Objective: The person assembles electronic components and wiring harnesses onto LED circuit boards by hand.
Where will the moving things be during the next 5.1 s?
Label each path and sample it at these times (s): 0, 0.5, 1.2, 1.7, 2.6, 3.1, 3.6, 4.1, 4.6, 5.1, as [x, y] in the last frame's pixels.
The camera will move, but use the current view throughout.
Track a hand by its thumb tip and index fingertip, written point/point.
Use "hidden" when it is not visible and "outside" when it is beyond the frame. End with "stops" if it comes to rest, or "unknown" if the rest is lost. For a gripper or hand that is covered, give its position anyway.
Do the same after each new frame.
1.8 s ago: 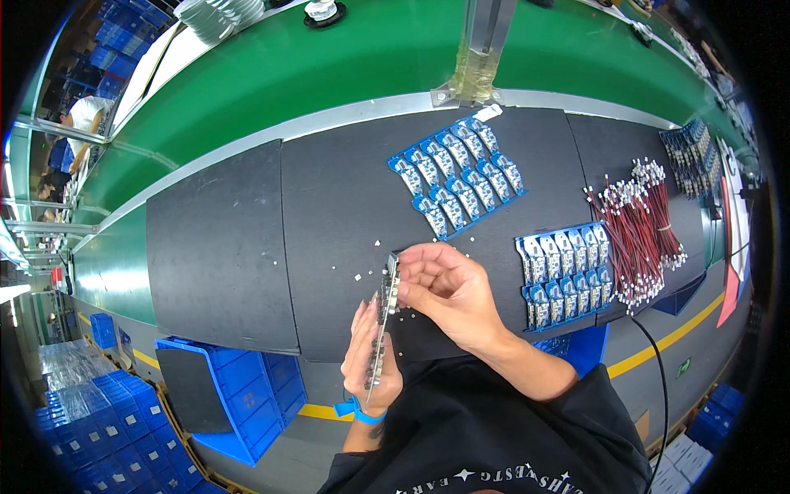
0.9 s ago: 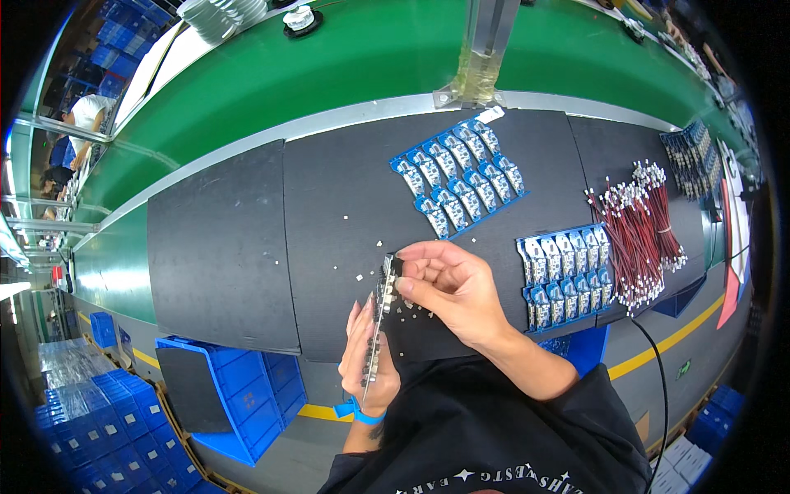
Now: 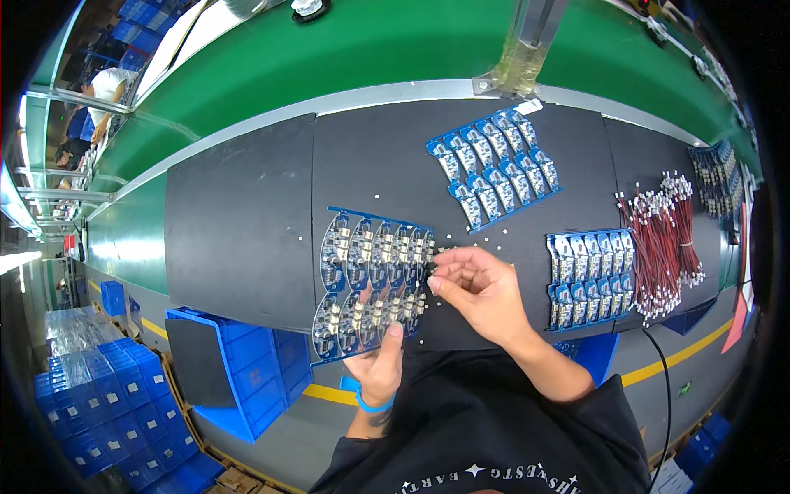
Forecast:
blue circuit board panel: [370, 284] [382, 296] [373, 297] [377, 299] [362, 304] [385, 300] [385, 292] [392, 298] stops
left hand: [400, 328]/[358, 290] [403, 332]/[385, 301] [397, 328]/[360, 295] [400, 328]/[373, 300] [393, 336]/[348, 305] [402, 326]/[392, 303] [397, 318]/[385, 294] [397, 322]/[386, 293] stops
right hand: [434, 283]/[437, 260] [407, 313]/[409, 288] [422, 296]/[424, 275] [411, 299]/[414, 277] [415, 302]/[418, 274] [401, 324]/[399, 296] [406, 312]/[404, 283] [404, 316]/[400, 283] [406, 312]/[400, 278] [410, 324]/[401, 288]

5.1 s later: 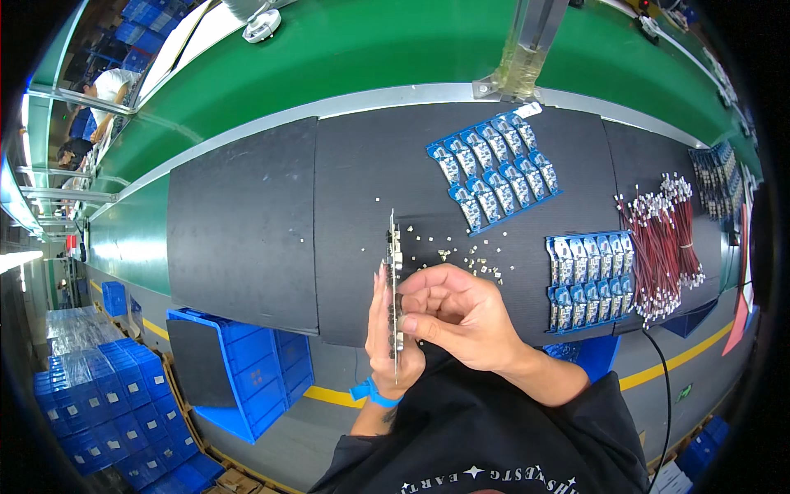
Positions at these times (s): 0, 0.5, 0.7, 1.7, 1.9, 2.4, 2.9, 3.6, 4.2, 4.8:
blue circuit board panel: [395, 294] [395, 291] [391, 287] [513, 332] [595, 307] [590, 279] stops
blue circuit board panel: [494, 170] [494, 170] [494, 170] [494, 170] [494, 170] [494, 170] [494, 170] [489, 174] [482, 321] [413, 308]
left hand: [404, 320]/[390, 289] [403, 319]/[391, 288] [398, 318]/[385, 287] [445, 377]/[450, 342] [549, 346]/[526, 252] [564, 340]/[550, 267] [560, 341]/[548, 277] [517, 306]/[515, 268] [319, 322]/[428, 311] [426, 342]/[409, 316]
right hand: [411, 325]/[403, 289] [411, 318]/[405, 285] [410, 322]/[402, 290] [551, 318]/[553, 262] [647, 291]/[645, 272] [629, 293]/[633, 286] [626, 293]/[631, 285] [533, 203]/[536, 198] [544, 261]/[522, 271] [480, 288]/[483, 290]

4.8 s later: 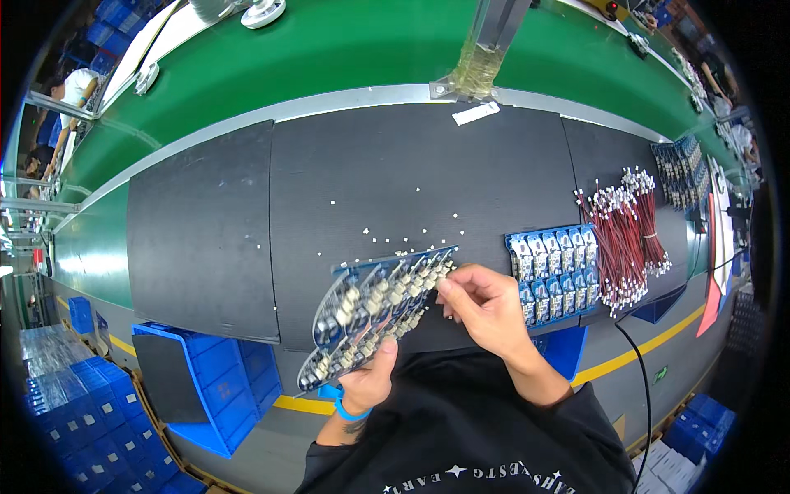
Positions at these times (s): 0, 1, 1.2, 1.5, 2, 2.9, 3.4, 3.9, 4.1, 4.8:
blue circuit board panel: [373, 311] [365, 315] [371, 316] [358, 309] [358, 308] [381, 293] [322, 275] [363, 289] [384, 283] [377, 271]
left hand: [388, 344]/[369, 319] [370, 322]/[352, 311] [367, 320]/[359, 308] [367, 315]/[354, 305] [366, 313]/[352, 306] [377, 308]/[370, 291] [347, 315]/[312, 279] [378, 327]/[370, 300] [380, 321]/[374, 292] [375, 315]/[365, 285]
right hand: [439, 287]/[442, 289] [391, 279]/[390, 278] [393, 278]/[391, 282] [396, 275]/[393, 273] [398, 276]/[394, 270] [409, 266]/[400, 266] [406, 284]/[408, 280] [380, 310]/[380, 310] [392, 305]/[393, 305] [389, 304]/[388, 306]

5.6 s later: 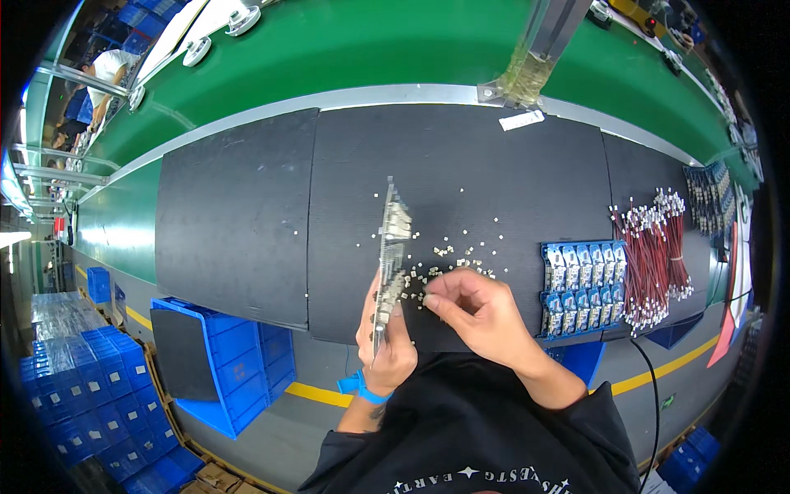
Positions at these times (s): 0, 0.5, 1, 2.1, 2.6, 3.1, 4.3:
blue circuit board panel: [390, 262] [428, 265] [238, 283] [328, 272] [416, 293] [403, 283] [400, 263]
left hand: [394, 309]/[388, 281] [404, 304]/[394, 261] [263, 323]/[227, 304] [363, 331]/[313, 285] [408, 321]/[406, 300] [397, 308]/[393, 287] [394, 300]/[389, 273]
right hand: [430, 303]/[430, 303] [442, 307]/[430, 305] [423, 262]/[427, 240] [403, 307]/[406, 291] [420, 297]/[426, 283] [414, 287]/[415, 266] [408, 294]/[405, 261]

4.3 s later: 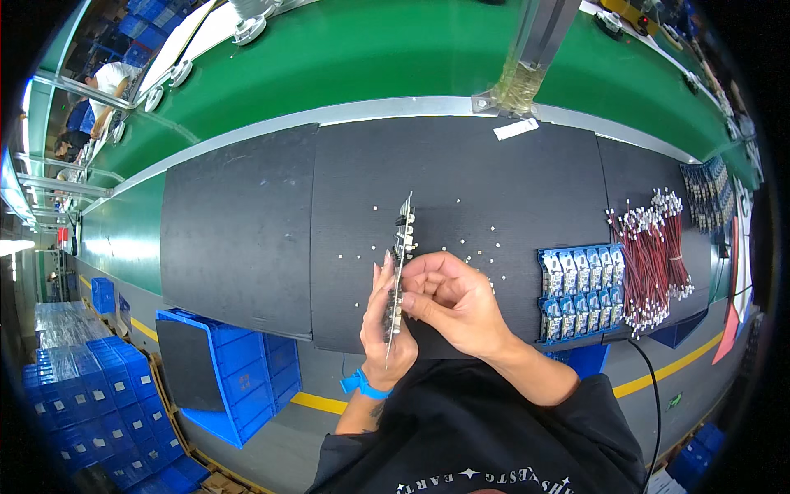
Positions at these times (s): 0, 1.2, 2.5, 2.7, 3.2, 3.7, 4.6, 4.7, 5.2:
blue circuit board panel: [400, 274] [398, 269] [356, 274] [379, 274] [361, 280] [334, 295] [379, 322] [377, 315] [385, 315]
left hand: [395, 310]/[389, 284] [395, 306]/[387, 279] [382, 319]/[350, 285] [395, 320]/[379, 298] [386, 322]/[361, 297] [361, 338]/[316, 304] [378, 342]/[369, 328] [374, 339]/[367, 325] [377, 339]/[371, 321]
right hand: [407, 304]/[404, 273] [409, 300]/[406, 265] [414, 292]/[417, 274] [374, 328]/[373, 300] [384, 336]/[376, 309] [428, 273]/[433, 257] [424, 267]/[429, 249] [421, 275]/[426, 256] [412, 271]/[414, 246]

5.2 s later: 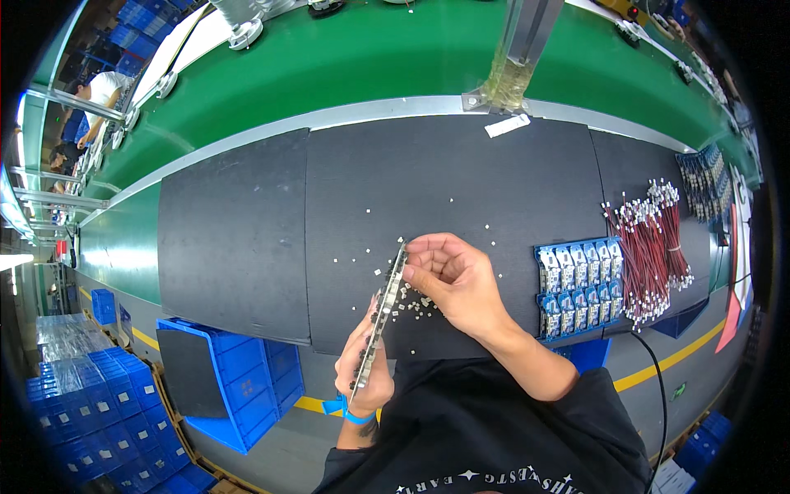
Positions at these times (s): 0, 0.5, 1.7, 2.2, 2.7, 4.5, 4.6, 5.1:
blue circuit board panel: [381, 317] [373, 313] [384, 310] [385, 306] [388, 303] [579, 287] stops
left hand: [375, 342]/[368, 325] [371, 338]/[363, 322] [378, 333]/[369, 319] [376, 332]/[371, 313] [372, 338]/[371, 311] [550, 349]/[546, 282] [549, 348]/[543, 282] [448, 348]/[398, 285]
right hand: [406, 273]/[408, 248] [409, 275]/[410, 249] [409, 269]/[409, 241] [411, 274]/[410, 245] [420, 263]/[416, 237] [619, 313]/[625, 305] [617, 311]/[623, 302] [463, 294]/[503, 248]

